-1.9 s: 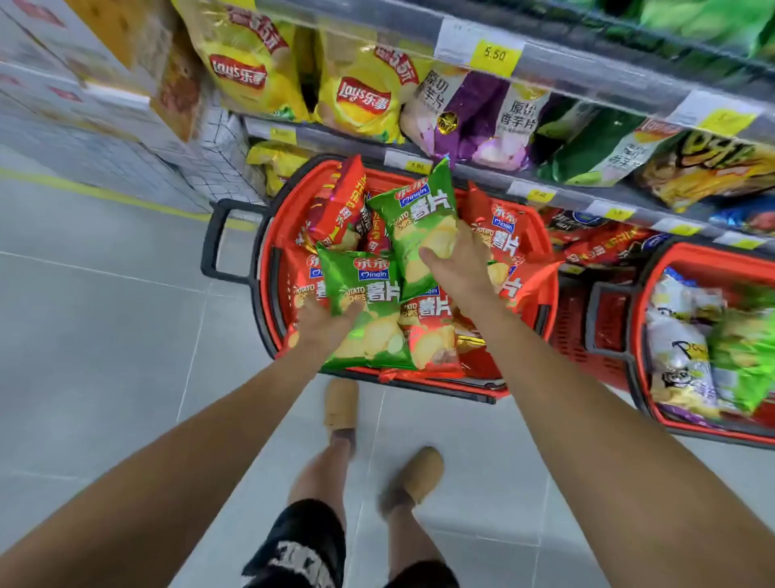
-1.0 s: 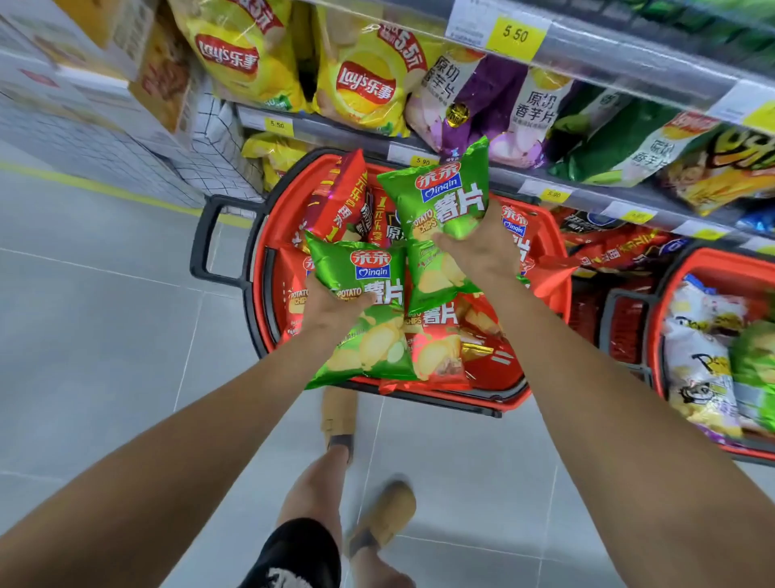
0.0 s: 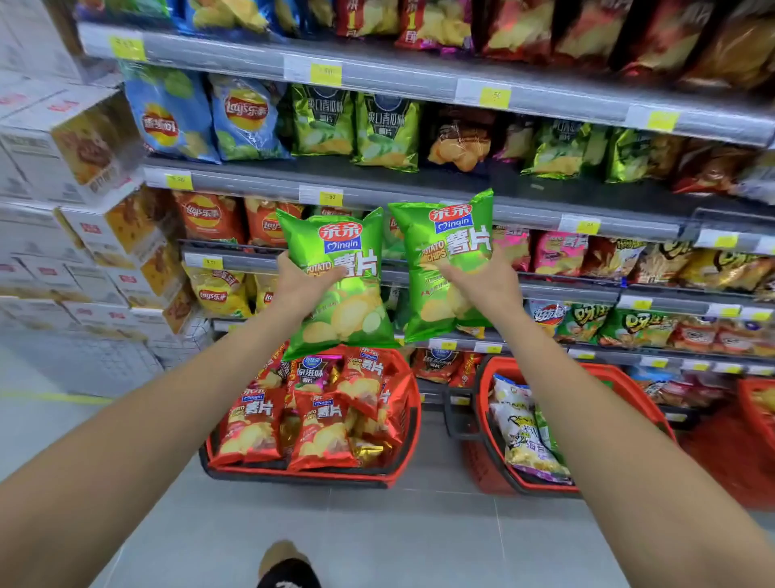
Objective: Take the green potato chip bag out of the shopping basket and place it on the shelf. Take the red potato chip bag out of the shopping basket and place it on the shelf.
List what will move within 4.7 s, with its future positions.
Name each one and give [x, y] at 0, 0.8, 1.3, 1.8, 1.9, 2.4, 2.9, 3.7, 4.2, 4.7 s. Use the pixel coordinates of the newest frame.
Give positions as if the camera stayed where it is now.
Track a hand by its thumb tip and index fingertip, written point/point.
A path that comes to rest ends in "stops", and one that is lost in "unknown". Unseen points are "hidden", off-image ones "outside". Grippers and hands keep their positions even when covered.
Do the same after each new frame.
green Qinqin potato chip bag: [339, 281] [305, 144] [321, 135] stops
green Qinqin potato chip bag: [446, 263] [390, 151] stops
red Qinqin potato chip bag: [251, 424] [251, 424] [251, 424] [251, 424] [251, 424] [251, 424] [251, 424] [252, 422] [246, 404] [340, 329]
red Qinqin potato chip bag: [322, 429] [322, 429] [322, 429] [322, 429] [322, 429] [322, 429] [322, 429] [319, 423] [318, 419] [429, 347]
left hand: [346, 268]/[303, 257] [307, 133]/[276, 120] [318, 128]/[297, 116] [307, 126]/[289, 126] [310, 136]/[277, 135] [339, 246]/[310, 246] [285, 384]/[271, 385] [269, 420]/[235, 403] [263, 405]/[222, 386] [356, 337]/[308, 306]
right hand: [437, 259]/[490, 244] [376, 140]/[426, 149] [378, 137]/[415, 141] [381, 144]/[425, 143] [379, 149]/[429, 145] [366, 239]/[397, 236] [341, 381]/[347, 380] [310, 425]/[344, 413] [311, 420]/[343, 407] [421, 351]/[450, 337]

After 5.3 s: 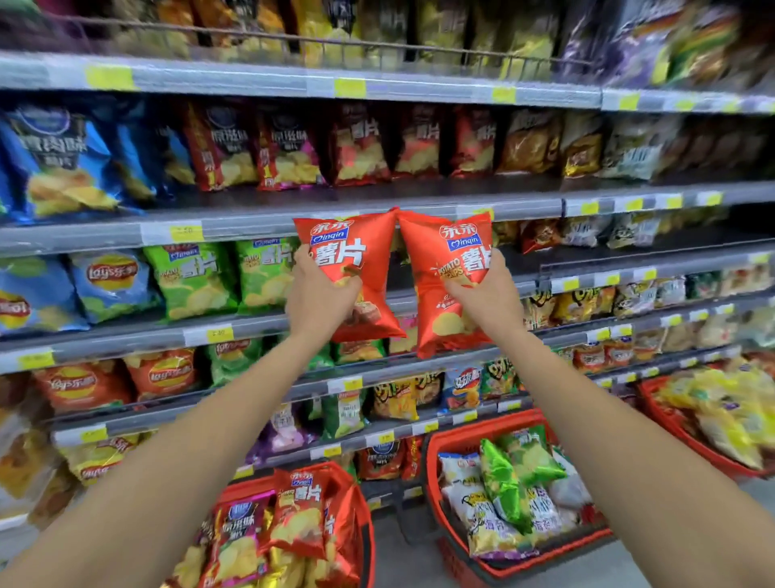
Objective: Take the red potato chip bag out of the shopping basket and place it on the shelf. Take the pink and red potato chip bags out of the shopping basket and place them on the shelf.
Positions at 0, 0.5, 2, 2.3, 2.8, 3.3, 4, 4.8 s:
red Qinqin potato chip bag: [349, 274] [389, 197] [427, 153] [432, 148] stops
red Qinqin potato chip bag: [451, 279] [472, 196] [491, 150] stops
left hand: [359, 276]/[310, 246] [394, 191]/[354, 169] [455, 163]/[417, 140] [455, 164]/[421, 148] [398, 223]/[393, 216] [228, 419]/[228, 414] [198, 543]/[180, 514] [188, 562]/[163, 532]
right hand: [441, 278]/[473, 260] [466, 194]/[497, 191] [482, 159]/[509, 144] [488, 158]/[501, 152] [437, 214]/[430, 215] [303, 388]/[295, 394] [276, 513]/[312, 493] [282, 520]/[321, 495]

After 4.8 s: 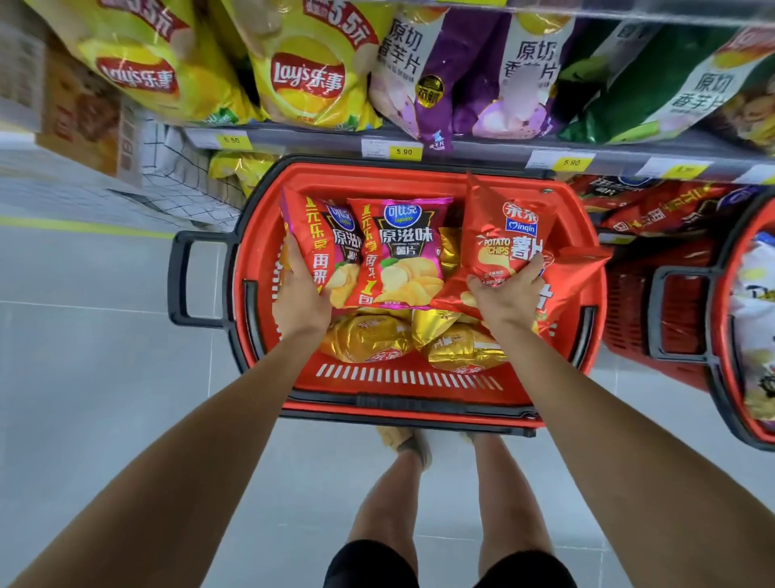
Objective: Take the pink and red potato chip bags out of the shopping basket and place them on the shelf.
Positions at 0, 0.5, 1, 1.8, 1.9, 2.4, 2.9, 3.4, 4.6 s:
pink Copico potato chip bag: [322, 249] [313, 258] [398, 283] [404, 273] [400, 272] [401, 275] [453, 185] hidden hidden
red Qinqin potato chip bag: [500, 249] [485, 264] [524, 283] [506, 280] [502, 278] [511, 280] outside hidden hidden
left hand: [327, 286]/[285, 236] [315, 309]/[260, 251] [396, 331]/[347, 266] [447, 296]/[375, 267] [448, 298]/[369, 272] [421, 297]/[350, 264] [532, 296]/[265, 112] unknown
right hand: [469, 275]/[539, 256] [459, 299]/[533, 265] [495, 324]/[577, 287] [485, 308]/[549, 274] [483, 307]/[544, 274] [504, 309]/[548, 276] outside unknown

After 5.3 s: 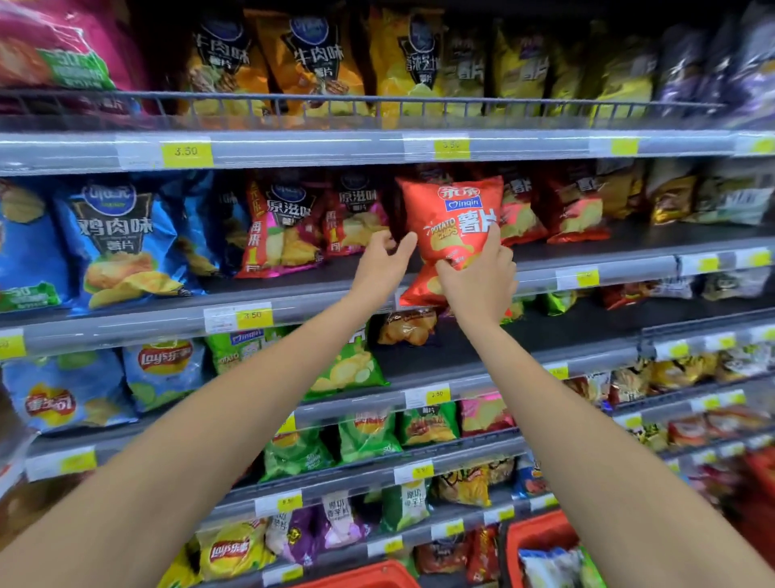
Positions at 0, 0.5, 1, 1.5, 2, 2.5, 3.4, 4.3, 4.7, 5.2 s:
red Qinqin potato chip bag: [451, 238] [476, 216] [458, 214] [460, 213] [465, 220] stops
pink Copico potato chip bag: outside outside outside outside outside outside outside outside outside [373, 405]
red Qinqin potato chip bag: outside outside outside outside outside outside outside outside [421, 552] [478, 382]
left hand: [413, 234]/[389, 232] [474, 220]/[461, 217] [456, 229]/[441, 211] [440, 242]/[430, 225] [394, 372]/[397, 368] outside outside outside outside/[278, 580] [384, 430]/[332, 389]
right hand: [442, 257]/[497, 223] [474, 219]/[512, 187] [469, 237]/[487, 196] [480, 230]/[490, 204] [423, 357]/[414, 354] [391, 571]/[388, 584] outside outside outside/[434, 524] [463, 419]/[514, 362]

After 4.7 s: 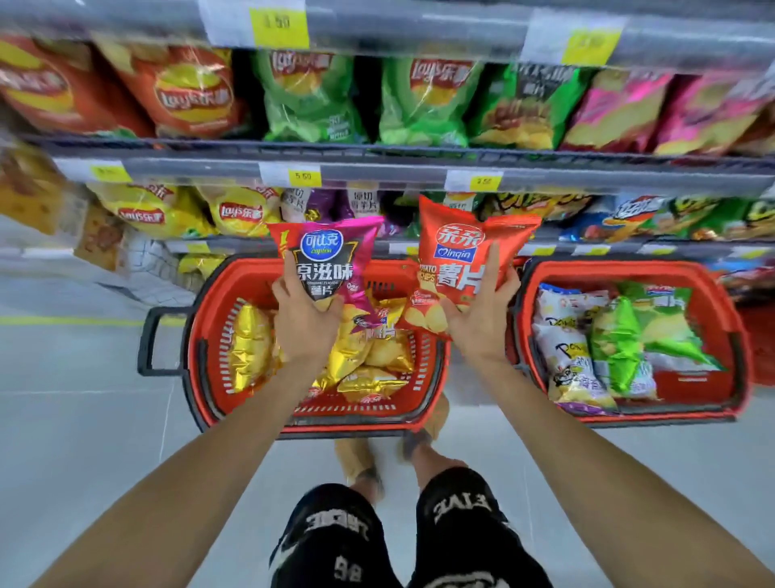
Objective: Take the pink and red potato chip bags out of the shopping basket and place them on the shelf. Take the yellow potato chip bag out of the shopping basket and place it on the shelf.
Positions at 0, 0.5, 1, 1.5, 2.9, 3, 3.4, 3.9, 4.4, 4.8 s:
pink Copico potato chip bag: [329, 272] outside hidden hidden hidden hidden hidden hidden hidden hidden
red Qinqin potato chip bag: [463, 264] outside hidden hidden hidden hidden hidden hidden hidden hidden
left hand: [344, 295]/[287, 251] [526, 21]/outside unknown
right hand: [442, 300]/[493, 241] [745, 45]/outside unknown

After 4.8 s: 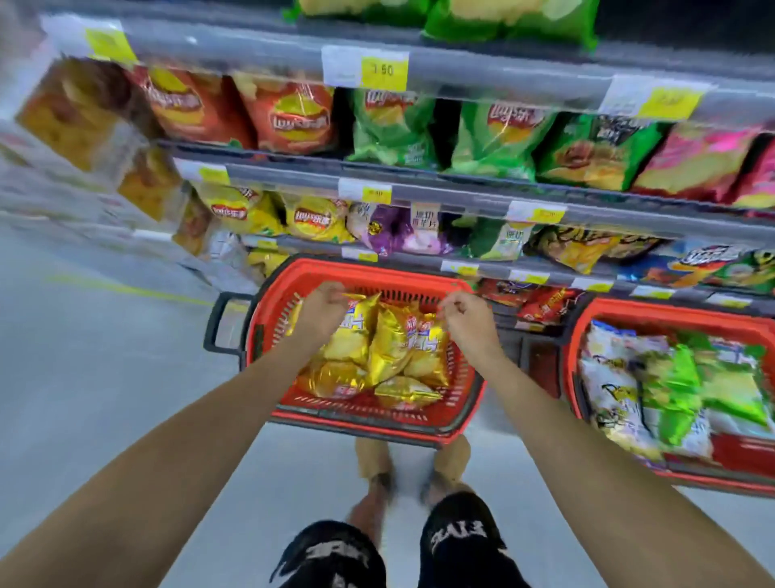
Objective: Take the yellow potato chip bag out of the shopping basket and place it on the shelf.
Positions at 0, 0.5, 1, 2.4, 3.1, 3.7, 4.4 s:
yellow Qinqin potato chip bag: [349, 330] [349, 330] [350, 327] [524, 425] hidden hidden hidden
yellow Qinqin potato chip bag: [390, 343] [390, 343] [389, 340] outside hidden hidden hidden
left hand: [339, 296]/[349, 295] [357, 340]/[323, 320] [362, 339]/[326, 321] [563, 459]/[441, 389] unknown
right hand: [447, 310]/[436, 314] [387, 350]/[419, 334] [383, 344]/[411, 330] [751, 477]/outside unknown

